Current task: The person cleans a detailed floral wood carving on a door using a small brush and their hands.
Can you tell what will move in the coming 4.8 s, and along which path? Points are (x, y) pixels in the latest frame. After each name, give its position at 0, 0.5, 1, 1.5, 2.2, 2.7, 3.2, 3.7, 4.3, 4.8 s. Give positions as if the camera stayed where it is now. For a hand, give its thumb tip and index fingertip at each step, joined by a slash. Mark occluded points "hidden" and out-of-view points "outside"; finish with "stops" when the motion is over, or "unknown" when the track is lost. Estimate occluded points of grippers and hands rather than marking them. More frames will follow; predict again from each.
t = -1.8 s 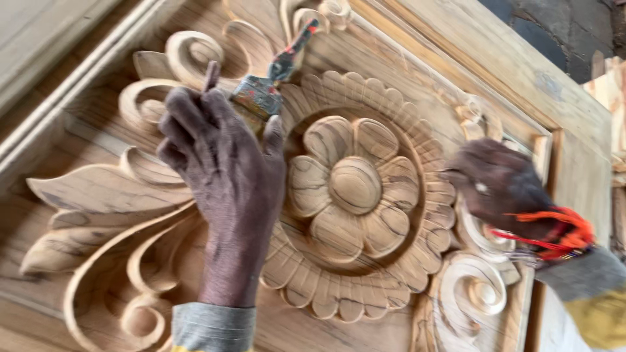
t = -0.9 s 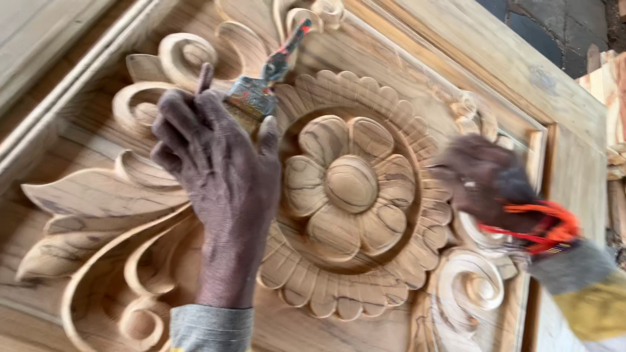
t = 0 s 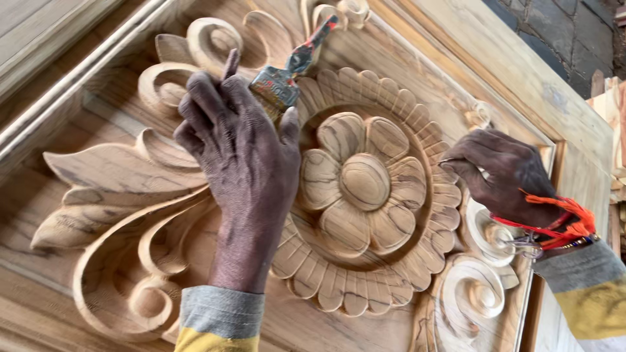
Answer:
small paintbrush: (278, 86) (277, 83) (277, 78) (273, 75) (264, 116) (291, 275) (237, 273) (186, 258) (121, 238) (147, 250)
flat piece of sandpaper: (445, 162) (434, 168) (441, 150) (495, 177) (480, 181) (469, 184) (452, 184) (454, 158) (429, 136) (419, 131)
thin roll of sandpaper: (231, 66) (230, 61) (228, 57) (225, 56) (237, 179) (249, 295) (182, 309) (138, 309) (69, 284) hidden
left hand: (294, 114)/(231, 82) (293, 112)/(230, 76) (294, 105)/(227, 72) (291, 107)/(226, 71) (277, 150)/(186, 117) (318, 294)/(248, 299) (273, 288)/(200, 313) (229, 261)/(159, 305) (164, 231)/(69, 309) (177, 232)/(107, 307)
right hand: (448, 162)/(449, 159) (444, 172)/(441, 164) (451, 154)/(455, 149) (487, 178)/(481, 132) (509, 190)/(510, 180) (477, 178)/(475, 156) (447, 198)/(461, 169) (464, 171)/(443, 140) (434, 141)/(423, 129) (429, 133)/(416, 126)

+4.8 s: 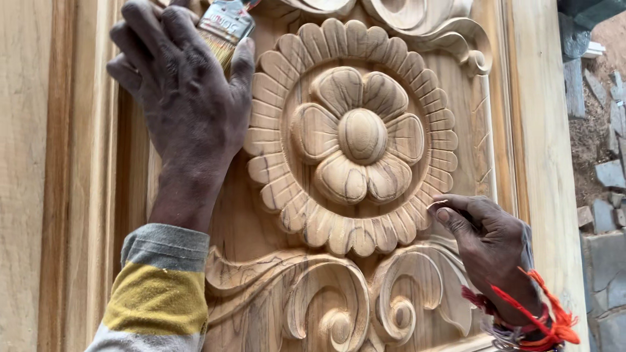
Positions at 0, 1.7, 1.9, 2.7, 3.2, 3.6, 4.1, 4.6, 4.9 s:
small paintbrush: (227, 22) hidden (234, 42) (233, 11) (257, 10) (253, 13) (258, 17) (263, 15) (278, 35)
flat piece of sandpaper: (437, 204) (437, 207) (430, 210) (413, 193) (417, 203) (408, 185) (430, 200) (420, 192) (410, 187)
thin roll of sandpaper: hidden hidden hidden outside outside outside outside outside (236, 0)
right hand: (443, 212)/(439, 199) (438, 210)/(438, 202) (434, 210)/(436, 202) (422, 203)/(427, 198) (419, 200)/(422, 193) (416, 197)/(421, 193) (433, 206)/(429, 201) (427, 202)/(431, 199) (416, 195)/(420, 192)

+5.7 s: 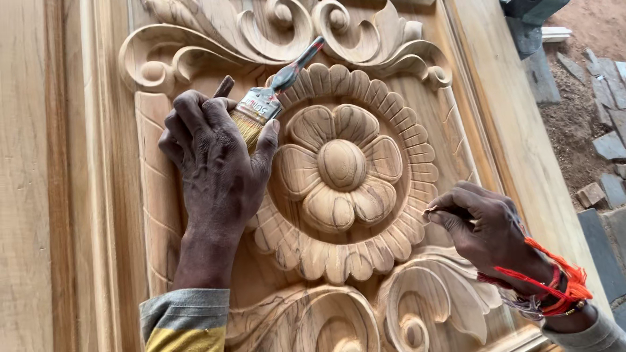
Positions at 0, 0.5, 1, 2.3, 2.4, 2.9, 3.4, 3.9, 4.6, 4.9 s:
flat piece of sandpaper: (430, 210) (413, 199) (432, 195) (412, 190) (426, 198) (419, 198) (428, 206) (434, 203) (430, 195) (431, 191)
right hand: (434, 216)/(432, 210) (424, 207)/(425, 203) (434, 200)/(433, 195) (419, 199)/(423, 195) (425, 201)/(426, 195) (426, 201)/(427, 196) (436, 205)/(433, 198) (433, 202)/(434, 198) (432, 198)/(429, 192) (435, 199)/(434, 191)

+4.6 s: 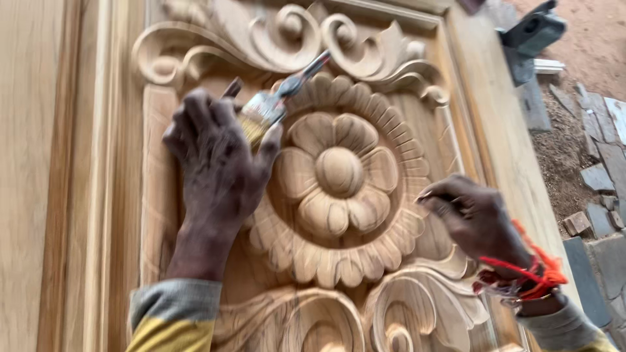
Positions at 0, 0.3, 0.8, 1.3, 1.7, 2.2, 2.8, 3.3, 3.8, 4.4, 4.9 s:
flat piece of sandpaper: (423, 198) (423, 195) (421, 200) (423, 196) (421, 201) (420, 199) (417, 197) (428, 182) (418, 189) (423, 183) (407, 186)
right hand: (424, 202)/(422, 195) (428, 202)/(427, 195) (425, 197)/(424, 195) (423, 197)/(424, 193) (419, 199)/(420, 195) (422, 199)/(422, 197) (416, 198)/(417, 195) (432, 187)/(431, 184) (416, 190)/(417, 185) (421, 186)/(422, 180) (416, 189)/(417, 186)

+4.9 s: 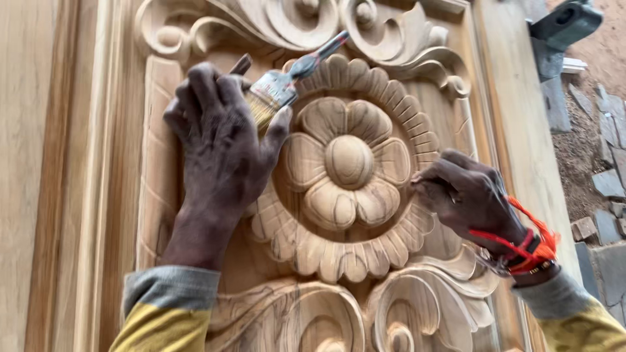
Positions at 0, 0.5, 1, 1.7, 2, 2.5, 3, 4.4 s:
small paintbrush: (276, 88) (275, 87) (270, 87) (266, 90) (270, 87) (271, 85) (270, 90) (260, 82)
flat piece of sandpaper: (417, 182) (435, 190) (436, 188) (442, 194) (432, 180) (428, 177) (418, 178) (461, 241)
thin roll of sandpaper: (240, 66) (240, 65) (236, 65) (232, 67) (234, 63) (233, 61) (234, 67) (228, 53)
left hand: (289, 116)/(236, 83) (288, 119)/(234, 92) (282, 115)/(232, 86) (280, 120)/(226, 91) (284, 116)/(230, 86) (285, 117)/(230, 86) (282, 117)/(229, 85) (272, 113)/(222, 73)
right hand: (426, 185)/(428, 182) (435, 186)/(437, 184) (440, 189)/(441, 185) (442, 190)/(443, 187) (438, 180)/(436, 178) (429, 177)/(430, 175) (425, 179)/(426, 177) (475, 222)/(462, 206)

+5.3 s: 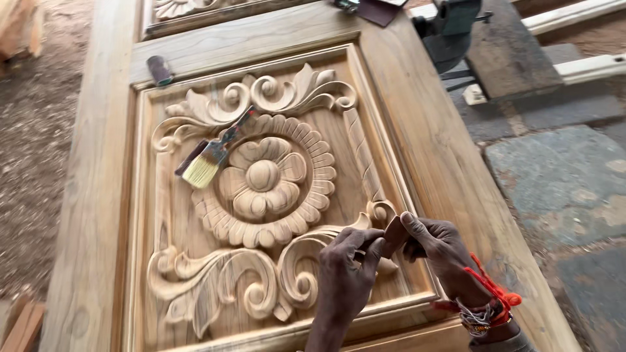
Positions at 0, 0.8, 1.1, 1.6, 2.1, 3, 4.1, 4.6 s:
flat piece of sandpaper: (394, 236) (382, 238) (383, 247) (382, 245) (391, 241) (364, 212) (367, 199) (363, 194)
left hand: (381, 243)/(383, 232) (374, 236)/(375, 223) (375, 234)/(377, 226) (372, 235)/(376, 226) (376, 236)/(377, 226) (357, 212)/(360, 207) (351, 205)/(354, 199) (347, 203)/(350, 198)
right hand: (408, 216)/(391, 243) (391, 223)/(382, 230) (387, 235)/(379, 232) (389, 241)/(379, 225) (395, 225)/(389, 220) (368, 225)/(358, 204) (374, 205)/(369, 196) (372, 201)/(369, 193)

